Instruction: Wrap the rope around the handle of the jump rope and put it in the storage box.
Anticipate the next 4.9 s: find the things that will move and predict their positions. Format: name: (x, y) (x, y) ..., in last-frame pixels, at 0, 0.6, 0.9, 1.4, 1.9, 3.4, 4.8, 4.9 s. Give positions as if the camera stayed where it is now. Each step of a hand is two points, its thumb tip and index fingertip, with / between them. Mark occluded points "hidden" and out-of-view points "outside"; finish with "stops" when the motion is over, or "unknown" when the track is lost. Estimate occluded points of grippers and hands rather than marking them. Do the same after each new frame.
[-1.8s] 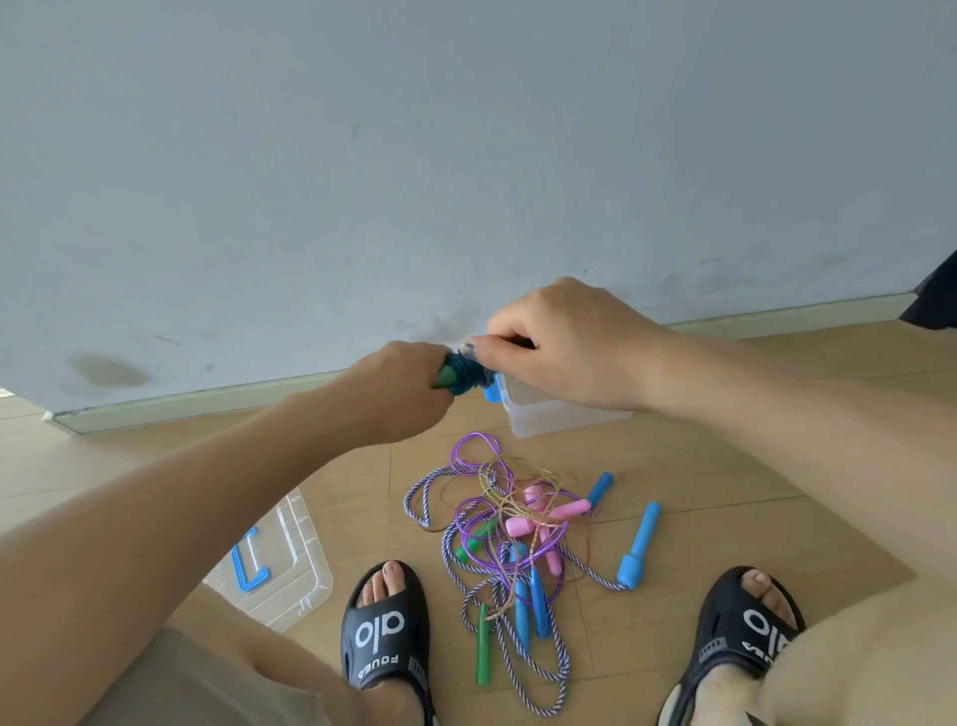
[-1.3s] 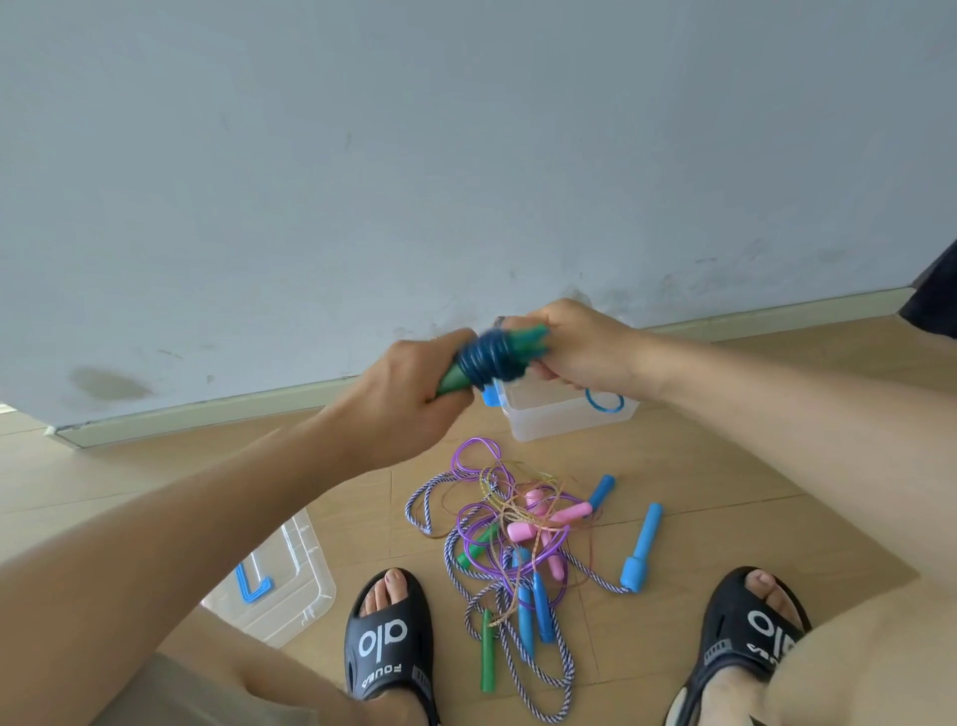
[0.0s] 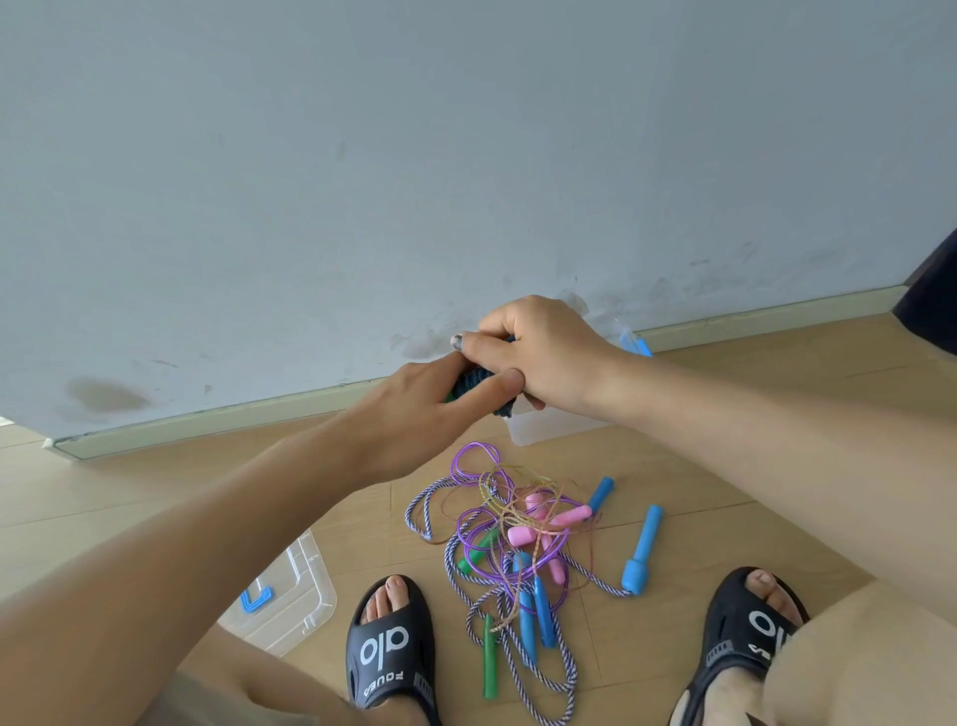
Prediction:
green-handled jump rope with dark blue cord: (481, 386) (473, 384) (466, 383) (453, 366) (462, 376) (467, 367) (478, 364) (480, 366)
left hand: (519, 377)/(494, 402) (472, 347)/(490, 407) (469, 334)/(485, 364) (449, 316)/(466, 343) (461, 331)/(475, 347) (457, 322)/(468, 339) (477, 316)/(477, 329) (479, 319)/(479, 332)
right hand: (458, 334)/(496, 371) (469, 319)/(499, 362) (476, 314)/(500, 345) (489, 320)/(485, 331) (497, 336)/(494, 334) (508, 328)/(485, 332) (494, 315)/(499, 297) (495, 322)/(498, 305)

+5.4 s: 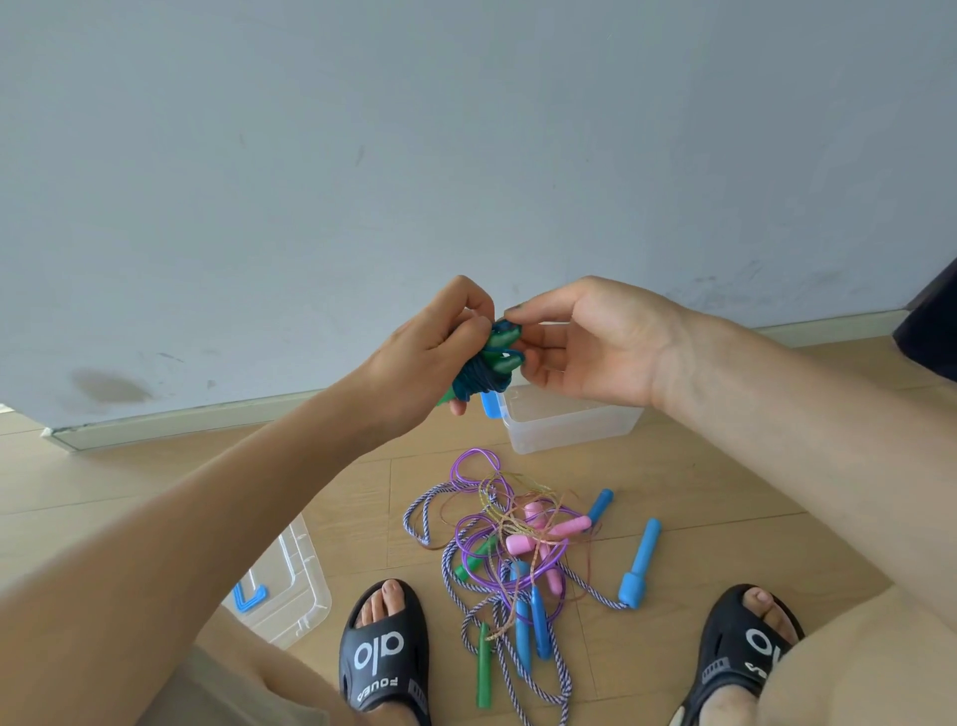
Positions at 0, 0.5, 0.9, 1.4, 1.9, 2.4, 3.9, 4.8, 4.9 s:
green-handled jump rope with dark blue cord: (484, 367) (486, 365) (473, 366) (477, 365) (481, 360) (461, 367) (521, 361) (518, 408) (520, 411)
left hand: (478, 316)/(485, 333) (482, 315)/(483, 324) (469, 318)/(478, 326) (471, 317)/(475, 333) (511, 377)/(496, 340) (485, 350)/(483, 340) (535, 343)/(520, 345) (485, 355)/(479, 364) (470, 367)/(473, 380)
right hand: (507, 327)/(509, 319) (499, 319)/(498, 304) (506, 322)/(503, 312) (497, 346)/(497, 331) (514, 346)/(521, 358) (513, 357)/(525, 380) (543, 334)/(545, 349) (536, 396)/(522, 392) (535, 394)/(520, 393)

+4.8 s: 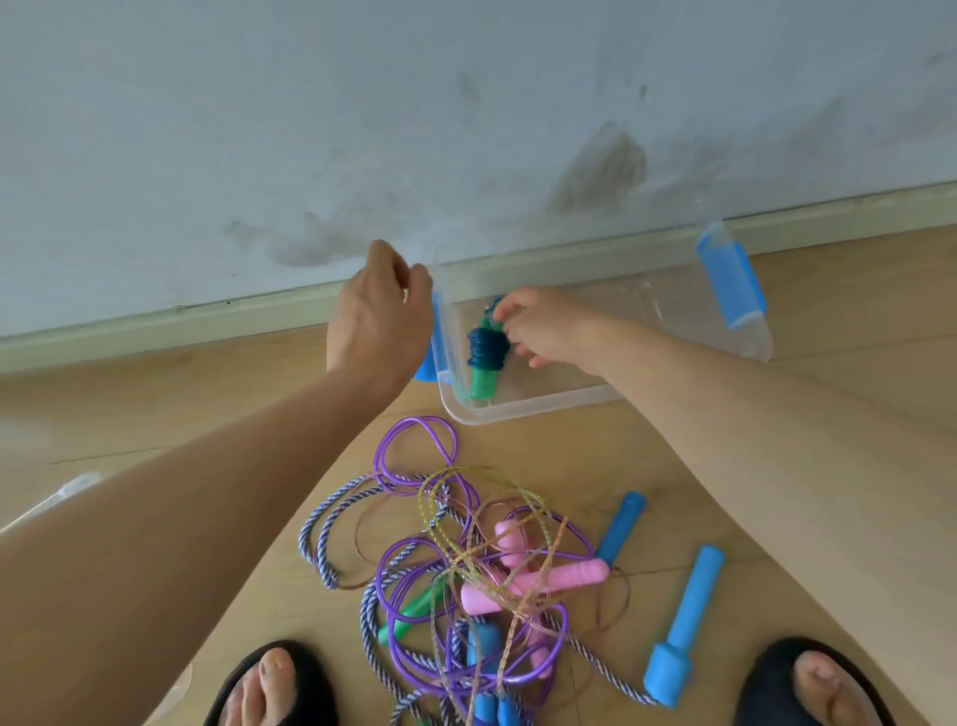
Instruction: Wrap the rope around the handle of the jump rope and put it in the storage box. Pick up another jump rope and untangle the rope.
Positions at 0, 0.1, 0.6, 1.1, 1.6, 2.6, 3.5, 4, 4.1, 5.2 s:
blue-handled jump rope with yellow cord: (496, 536) (496, 536) (499, 553) (486, 511) hidden hidden hidden hidden hidden hidden
left hand: (411, 264)/(402, 283) (383, 291)/(390, 316) (434, 472)/(436, 467) (449, 520)/(471, 477) unknown
right hand: (521, 330)/(494, 325) (518, 328)/(491, 326) (539, 518)/(545, 516) (496, 501)/(501, 512) unknown

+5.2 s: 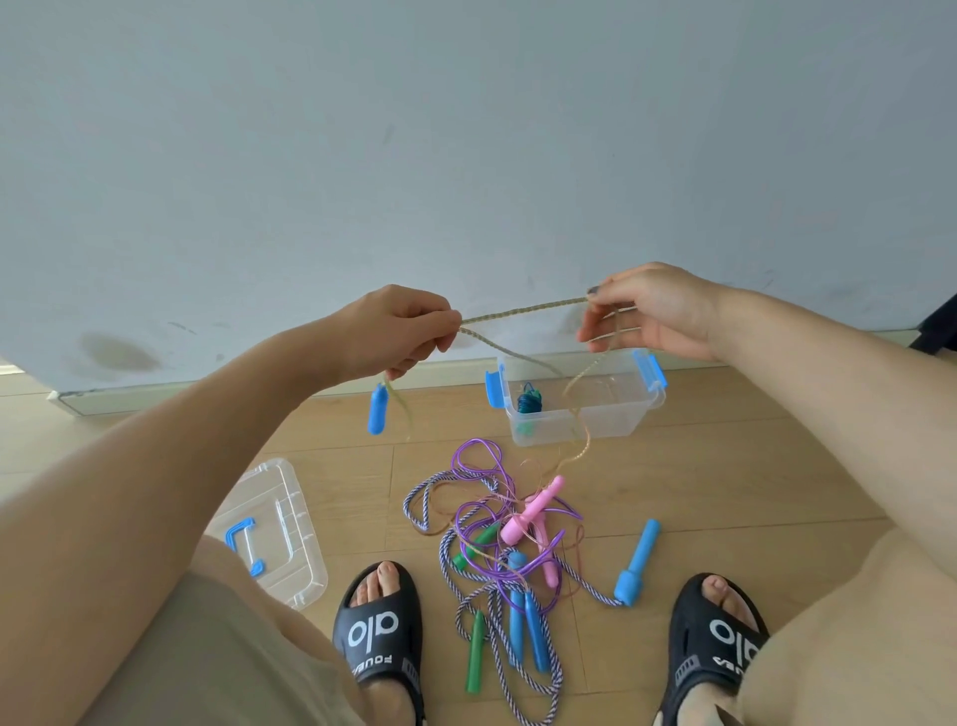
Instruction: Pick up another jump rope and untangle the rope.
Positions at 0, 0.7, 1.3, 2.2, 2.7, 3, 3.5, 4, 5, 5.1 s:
blue-handled jump rope with yellow cord: (476, 322) (482, 321) (475, 323) (490, 330) (440, 378) (497, 322) (502, 332) (485, 317) (474, 327) (467, 325)
left hand: (456, 317)/(437, 353) (474, 315)/(453, 347) (462, 305)/(446, 340) (480, 324)/(460, 357) (498, 318)/(481, 352) (488, 311)/(468, 348) (488, 313)/(475, 345) (475, 309)/(462, 344) (475, 323)/(450, 364) (473, 322)/(451, 362)
right hand: (588, 300)/(589, 310) (483, 302)/(491, 324) (480, 314)/(471, 302) (589, 328)/(595, 340) (485, 291)/(497, 318) (513, 277)/(520, 282) (510, 285)/(494, 306) (576, 282)/(576, 298) (539, 260)/(538, 263) (568, 259)/(571, 261)

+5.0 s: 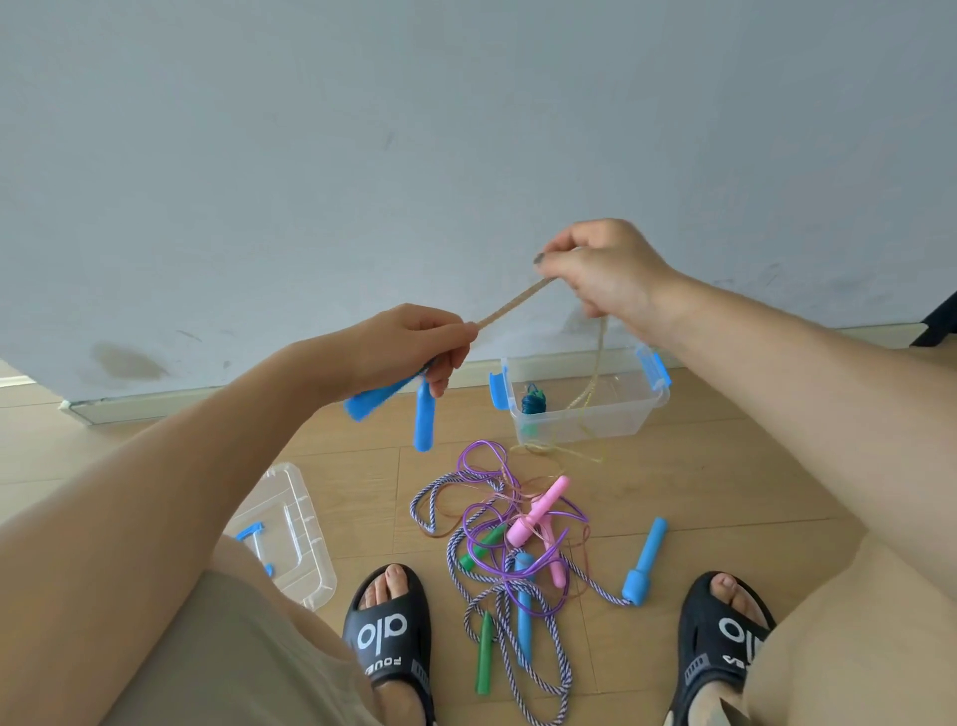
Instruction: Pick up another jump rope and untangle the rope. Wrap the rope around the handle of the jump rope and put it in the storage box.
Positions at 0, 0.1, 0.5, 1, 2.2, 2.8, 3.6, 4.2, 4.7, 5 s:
blue-handled jump rope with yellow cord: (476, 329) (469, 327) (436, 391) (470, 382) (522, 347) (495, 319) (498, 361) (534, 390) (492, 338) (491, 329)
left hand: (476, 325)/(452, 366) (475, 325)/(454, 365) (497, 343)/(506, 380) (516, 342)/(519, 380) (553, 398)/(503, 376) (484, 342)/(461, 352) (530, 392)/(481, 352) (547, 414)/(532, 375) (492, 358)/(457, 361) (488, 349)/(462, 350)
right hand: (539, 261)/(538, 265) (567, 260)/(571, 262) (499, 302)/(499, 344) (531, 312)/(548, 326) (554, 301)/(551, 321) (549, 290)/(559, 322) (526, 368)/(556, 390) (531, 361)/(564, 384) (549, 352)/(547, 342) (537, 306)/(545, 339)

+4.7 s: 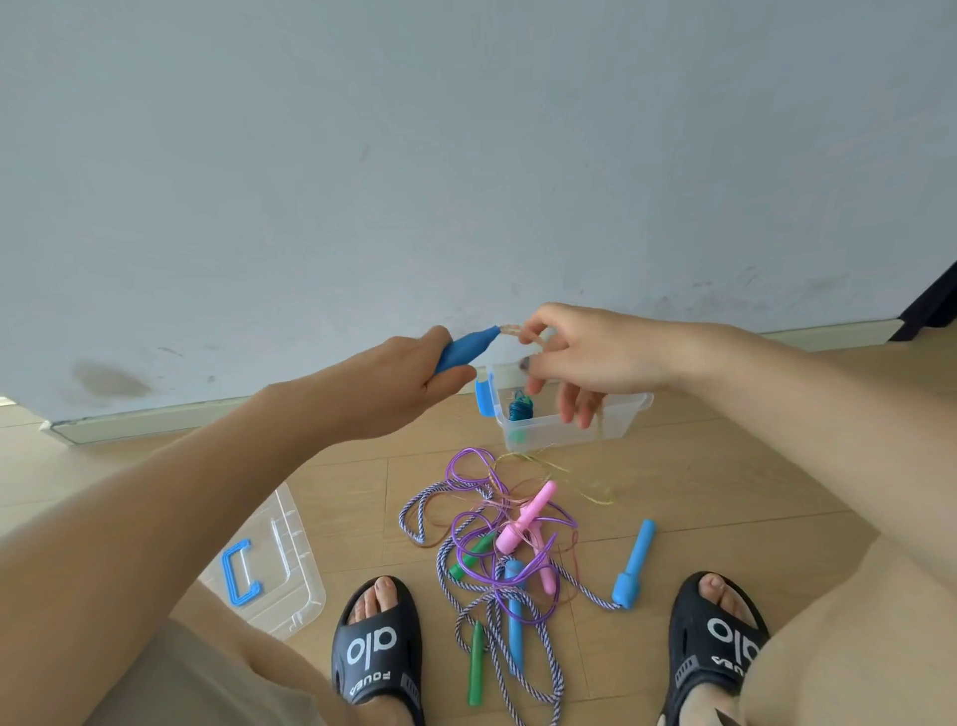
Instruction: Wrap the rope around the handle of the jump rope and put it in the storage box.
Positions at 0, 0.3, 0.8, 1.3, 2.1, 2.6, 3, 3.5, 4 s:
blue-handled jump rope with yellow cord: (468, 347) (465, 339) (464, 318) (480, 363) (505, 397) (464, 294) (453, 323) (494, 370) (492, 337)
left hand: (468, 367)/(434, 371) (464, 359)/(438, 361) (475, 335)/(454, 365) (495, 396)/(443, 361) (515, 406)/(494, 391) (458, 286)/(444, 338) (465, 332)/(419, 364) (498, 386)/(452, 376) (483, 365)/(458, 364)
right hand: (524, 360)/(523, 350) (510, 315)/(519, 348) (506, 371)/(493, 372) (496, 388)/(499, 421) (490, 375)/(521, 380) (496, 310)/(501, 359) (477, 333)/(532, 358) (458, 304)/(519, 323) (475, 316)/(508, 343)

